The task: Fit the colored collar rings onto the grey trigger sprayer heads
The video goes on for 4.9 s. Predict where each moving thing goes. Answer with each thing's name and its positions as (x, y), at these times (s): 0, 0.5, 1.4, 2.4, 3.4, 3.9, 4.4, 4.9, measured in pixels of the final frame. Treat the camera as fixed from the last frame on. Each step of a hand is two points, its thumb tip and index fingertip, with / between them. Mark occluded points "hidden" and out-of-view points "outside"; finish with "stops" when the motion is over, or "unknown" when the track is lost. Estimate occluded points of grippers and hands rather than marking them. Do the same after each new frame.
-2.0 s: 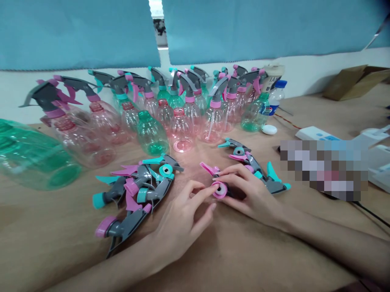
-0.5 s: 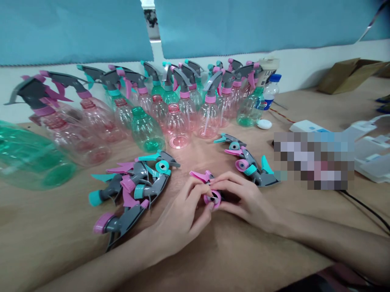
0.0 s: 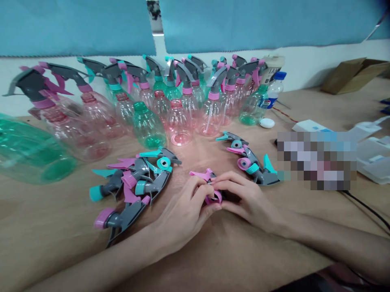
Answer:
grey sprayer head with pink collar: (214, 191) (215, 188) (216, 181) (216, 184) (213, 191) (217, 185) stops
white gasket disc: (213, 199) (213, 198) (217, 196) (202, 185) (214, 199) (218, 192) stops
left hand: (217, 204)/(216, 199) (214, 201)/(213, 199) (212, 203)/(217, 204) (193, 186)/(203, 189) (209, 195)/(210, 196) (214, 210)/(224, 202) (215, 208)/(223, 201) (214, 208)/(220, 200)
right hand: (216, 205)/(208, 192) (216, 202)/(209, 189) (218, 192)/(214, 182) (216, 197)/(212, 185) (214, 208)/(207, 191) (218, 201)/(212, 188) stops

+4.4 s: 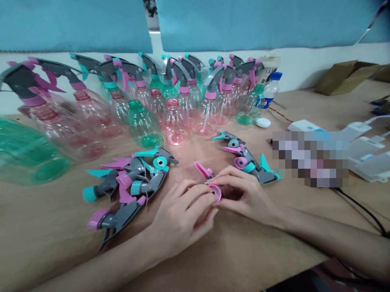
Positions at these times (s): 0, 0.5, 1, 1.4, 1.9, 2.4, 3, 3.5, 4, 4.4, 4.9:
grey sprayer head with pink collar: (214, 187) (216, 186) (216, 187) (216, 188) (215, 188) (216, 189) (214, 183) (203, 148) (179, 167) (180, 163) (180, 163)
white gasket disc: (215, 194) (217, 192) (216, 193) (215, 195) (215, 195) (216, 194) (213, 189) (196, 148) hidden hidden hidden
grey sprayer head with teal collar: (232, 141) (232, 141) (232, 141) (232, 141) (232, 141) (232, 141) (232, 141) (232, 141) (232, 141) (224, 139) (226, 140)
left hand: (211, 208)/(219, 201) (211, 207)/(217, 199) (208, 206)/(213, 194) (209, 209)/(220, 199) (211, 207)/(218, 194) (210, 206)/(216, 200) (207, 203)/(211, 188) (208, 212)/(211, 210) (201, 203)/(200, 205) (200, 202)/(199, 205) (198, 198)/(199, 201)
right hand: (214, 203)/(208, 187) (214, 203)/(210, 186) (216, 204)/(211, 188) (216, 206)/(209, 190) (216, 204)/(209, 187) (216, 204)/(208, 186) (214, 200)/(209, 185) (194, 160)/(194, 150) (171, 179)/(165, 160) (210, 152)/(205, 146) (237, 145)/(225, 142)

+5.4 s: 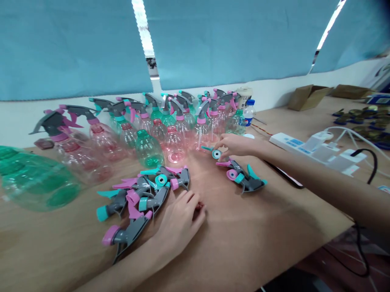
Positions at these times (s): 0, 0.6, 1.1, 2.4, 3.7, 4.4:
grey sprayer head with teal collar: (218, 152) (207, 178) (205, 190) (210, 192) (209, 192) (207, 191)
white gasket disc: (216, 154) (204, 184) (200, 197) (208, 196) stops
left hand: (200, 207)/(201, 211) (201, 206)/(202, 210) (198, 202)/(199, 198) (200, 203)/(208, 195) (205, 207)/(212, 194) (202, 202)/(205, 192)
right hand: (220, 160)/(214, 154) (207, 190)/(206, 181) (202, 204)/(196, 192) (205, 206)/(199, 171) (206, 202)/(205, 189) (206, 202)/(204, 190)

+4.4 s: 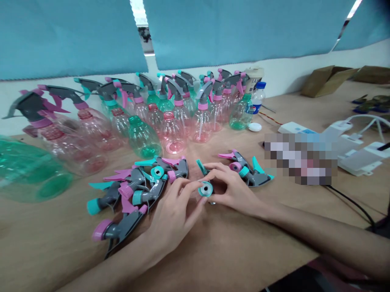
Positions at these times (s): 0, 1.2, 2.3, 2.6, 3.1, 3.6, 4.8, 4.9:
white gasket disc: (205, 189) (208, 189) (205, 193) (203, 195) (197, 189) (192, 183) (188, 183) (188, 183)
left hand: (201, 198)/(204, 187) (203, 207)/(207, 188) (200, 194)/(200, 197) (198, 191)/(198, 200) (189, 187)/(192, 194) (194, 184)/(198, 182) (190, 182)/(194, 181) (190, 182)/(194, 181)
right hand: (205, 198)/(203, 185) (206, 196)/(205, 184) (202, 204)/(202, 189) (200, 208)/(201, 191) (201, 202)/(201, 186) (200, 203)/(201, 186) (203, 196)/(203, 180) (203, 193)/(203, 179)

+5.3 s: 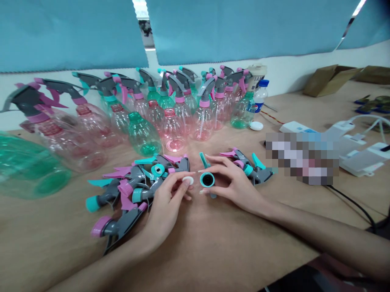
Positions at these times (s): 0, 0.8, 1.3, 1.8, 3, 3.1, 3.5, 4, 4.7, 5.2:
grey sprayer head with teal collar: (207, 176) (203, 189) (206, 182) (205, 186) (205, 186) (205, 184) (205, 186) (204, 188) (209, 171) (174, 163)
white gasket disc: (188, 180) (201, 194) (207, 186) (207, 190) (206, 191) (207, 188) (206, 191) (205, 193) (209, 174) (166, 168)
left hand: (190, 180)/(194, 177) (199, 191)/(198, 193) (199, 199)/(209, 192) (209, 207)/(212, 200) (208, 206)/(206, 199) (208, 206)/(208, 197) (207, 208)/(209, 199) (206, 207)/(207, 202) (202, 203)/(199, 206) (213, 220)/(209, 223)
right hand: (204, 192)/(201, 175) (200, 210)/(193, 191) (205, 199)/(198, 180) (206, 200)/(199, 185) (206, 201)/(200, 186) (206, 199)/(200, 185) (205, 202)/(200, 188) (205, 202)/(200, 188) (206, 186)/(206, 176) (158, 182)/(159, 163)

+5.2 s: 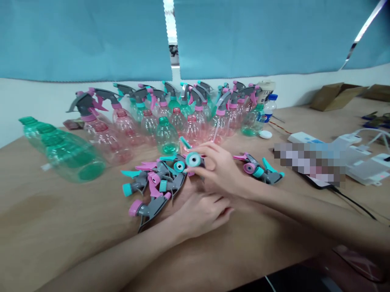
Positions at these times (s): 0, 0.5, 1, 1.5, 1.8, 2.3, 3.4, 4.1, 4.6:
grey sprayer head with teal collar: (194, 159) (194, 183) (188, 181) stops
grey sprayer head with pink collar: (250, 164) (250, 164) (250, 164) (250, 164) (250, 164) (248, 161) (224, 179) stops
left hand: (229, 208)/(224, 212) (227, 208)/(224, 205) (225, 204)/(220, 208) (226, 202)/(221, 210) (226, 202)/(220, 212) (225, 203)/(221, 210) (222, 193)/(225, 182) stops
right hand: (188, 170)/(187, 155) (199, 189)/(195, 182) (260, 164)/(259, 161) (252, 179)/(256, 172) (257, 185)/(257, 178) (246, 173)/(241, 159) (223, 191)/(221, 179) stops

